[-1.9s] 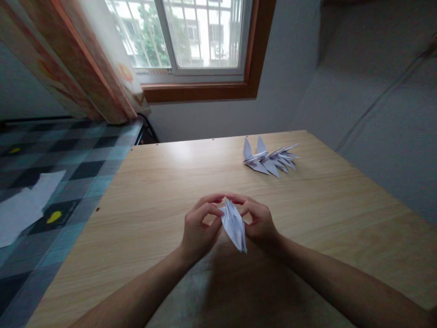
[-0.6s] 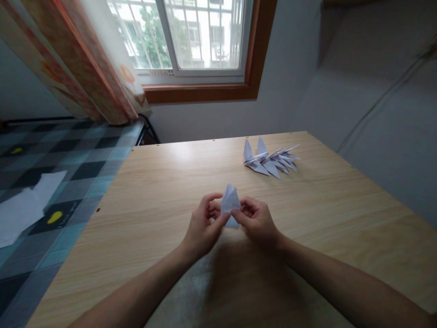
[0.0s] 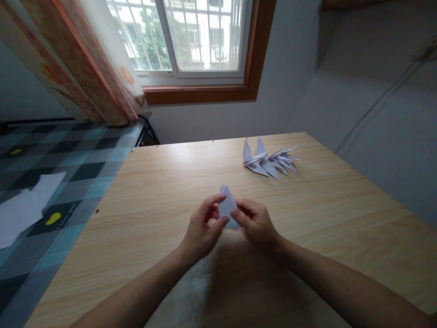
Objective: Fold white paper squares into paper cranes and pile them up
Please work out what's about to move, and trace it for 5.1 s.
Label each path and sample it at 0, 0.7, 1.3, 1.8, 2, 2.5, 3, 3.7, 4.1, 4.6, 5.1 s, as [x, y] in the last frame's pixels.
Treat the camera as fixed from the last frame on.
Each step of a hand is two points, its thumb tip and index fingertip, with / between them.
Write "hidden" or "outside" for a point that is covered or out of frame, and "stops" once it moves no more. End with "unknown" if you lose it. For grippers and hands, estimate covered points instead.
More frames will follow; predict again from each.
white origami paper: [228, 207] [230, 215] [230, 215] [229, 215] [227, 214] [222, 210] [224, 211] [232, 205] [228, 212] [229, 213] [232, 197]
left hand: [227, 218]/[224, 198] [230, 221]/[226, 197] [228, 218]/[225, 198] [231, 221]/[227, 199] [230, 220]/[226, 200] [226, 214]/[221, 200] [228, 214]/[224, 202] [227, 217]/[220, 221] [240, 236]/[230, 228] [231, 224]/[233, 229] [208, 200]/[211, 212]
right hand: [231, 211]/[224, 207] [240, 207]/[237, 192] [240, 208]/[244, 208] [236, 208]/[240, 208] [237, 211]/[237, 210] [230, 217]/[235, 213] [230, 212]/[239, 208] [238, 205]/[244, 210] [233, 227]/[234, 221] [231, 229]/[233, 214] [247, 193]/[249, 199]

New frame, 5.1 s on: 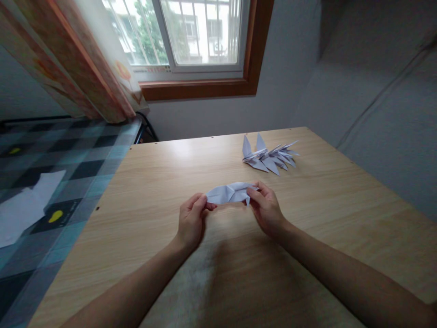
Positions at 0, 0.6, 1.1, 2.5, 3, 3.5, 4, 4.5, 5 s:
white origami paper: [231, 193] [227, 188] [227, 187] [236, 157] [236, 157] [236, 157] [236, 157] [236, 157] [238, 152]
left hand: [206, 197]/[210, 208] [199, 190]/[197, 198] [197, 190]/[195, 197] [196, 191]/[197, 199] [151, 179]/[162, 175] [211, 282]/[214, 207] [216, 290]/[226, 223] [219, 255]/[227, 221] [245, 167]/[244, 157]
right hand: [245, 189]/[248, 194] [255, 181]/[259, 186] [253, 181]/[256, 183] [273, 169]/[277, 163] [314, 158]/[311, 161] [286, 266]/[270, 199] [267, 273]/[244, 223] [265, 240]/[258, 230] [263, 223]/[265, 229]

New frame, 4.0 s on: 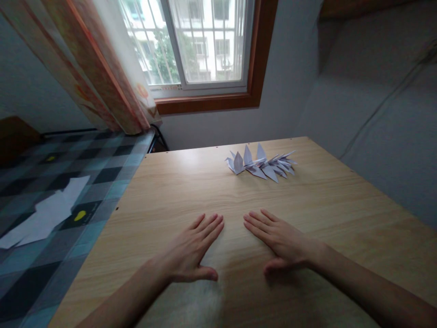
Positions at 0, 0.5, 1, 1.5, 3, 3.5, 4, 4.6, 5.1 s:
white origami paper: [237, 165] [237, 165] [239, 161] [230, 187] [225, 196] [225, 201] [217, 198] [224, 210] [226, 208]
left hand: [216, 282]/[227, 224] [220, 251]/[227, 222] [246, 174]/[245, 165] [222, 195]/[220, 193] [219, 204]/[224, 210] [227, 209]/[223, 201] [223, 204]/[224, 207] [223, 203]/[215, 195] [226, 205]/[226, 204]
right hand: [263, 271]/[243, 224] [260, 240]/[255, 231] [260, 225]/[262, 230] [244, 197]/[240, 192] [235, 201]/[229, 211] [228, 207]/[230, 203] [227, 210]/[227, 206] [231, 202]/[231, 205] [228, 208]/[232, 210]

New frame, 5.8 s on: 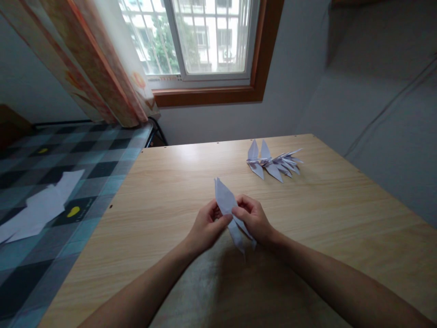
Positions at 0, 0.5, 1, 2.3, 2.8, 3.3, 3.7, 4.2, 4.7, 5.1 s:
white origami paper: [230, 211] [218, 203] [207, 196] [224, 210] [228, 214] [231, 209] [230, 213] [227, 210] [229, 211] [231, 219]
left hand: [234, 216]/[233, 207] [218, 200]/[214, 201] [207, 193]/[199, 196] [227, 211]/[219, 203] [223, 208]/[222, 202] [223, 208]/[228, 204] [226, 208]/[215, 212] [227, 211]/[224, 200] [225, 213]/[215, 209] [232, 218]/[223, 209]
right hand: [230, 211]/[235, 212] [223, 226]/[230, 210] [225, 216]/[228, 218] [224, 219]/[229, 200] [227, 211]/[231, 203] [231, 205]/[236, 199] [229, 208]/[233, 200] [230, 217]/[229, 201] [234, 206]/[233, 197] [233, 217]/[230, 195]

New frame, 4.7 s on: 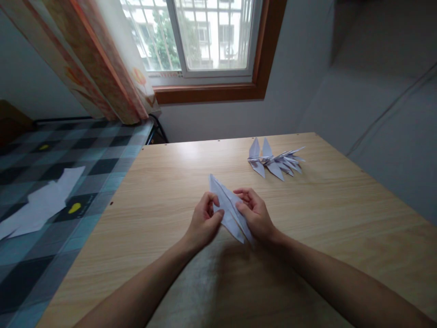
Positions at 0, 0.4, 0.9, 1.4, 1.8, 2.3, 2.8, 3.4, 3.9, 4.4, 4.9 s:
white origami paper: [229, 210] [232, 217] [227, 204] [227, 204] [230, 201] [226, 206] [219, 199] [228, 197] [224, 203] stops
left hand: [225, 211]/[216, 207] [233, 216]/[224, 207] [224, 204]/[214, 193] [223, 204]/[219, 200] [216, 204]/[223, 199] [225, 206]/[224, 205] [218, 197]/[206, 185] [236, 231]/[228, 189] [216, 197]/[205, 184] [207, 197]/[193, 176] [212, 201]/[205, 179]
right hand: [235, 204]/[234, 195] [234, 216]/[231, 193] [233, 202]/[236, 198] [236, 204]/[236, 202] [232, 205]/[233, 197] [234, 204]/[234, 205] [230, 215]/[225, 215] [238, 204]/[235, 207] [238, 215]/[239, 220] [251, 191]/[249, 195] [241, 209]/[232, 200]

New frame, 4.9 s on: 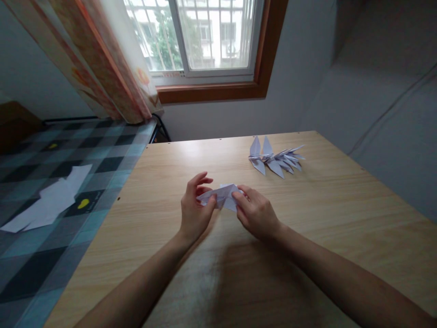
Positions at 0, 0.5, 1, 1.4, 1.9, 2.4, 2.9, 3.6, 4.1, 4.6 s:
white origami paper: [223, 197] [224, 194] [230, 198] [235, 197] [241, 211] [246, 214] [253, 205] [261, 220] [241, 215] [240, 219]
left hand: [213, 196]/[206, 175] [216, 193]/[206, 176] [225, 203]/[210, 173] [234, 210]/[228, 191] [244, 241]/[236, 211] [242, 237]/[233, 223] [233, 215]/[238, 221] [227, 213]/[233, 215] [236, 225]/[234, 206] [241, 237]/[234, 198]
right hand: [241, 204]/[232, 195] [243, 197]/[234, 190] [248, 190]/[243, 191] [251, 189]/[246, 186] [246, 195]/[242, 195] [249, 194]/[246, 196] [260, 184]/[259, 187] [262, 184]/[262, 188] [253, 186]/[251, 186] [249, 249]/[243, 206]

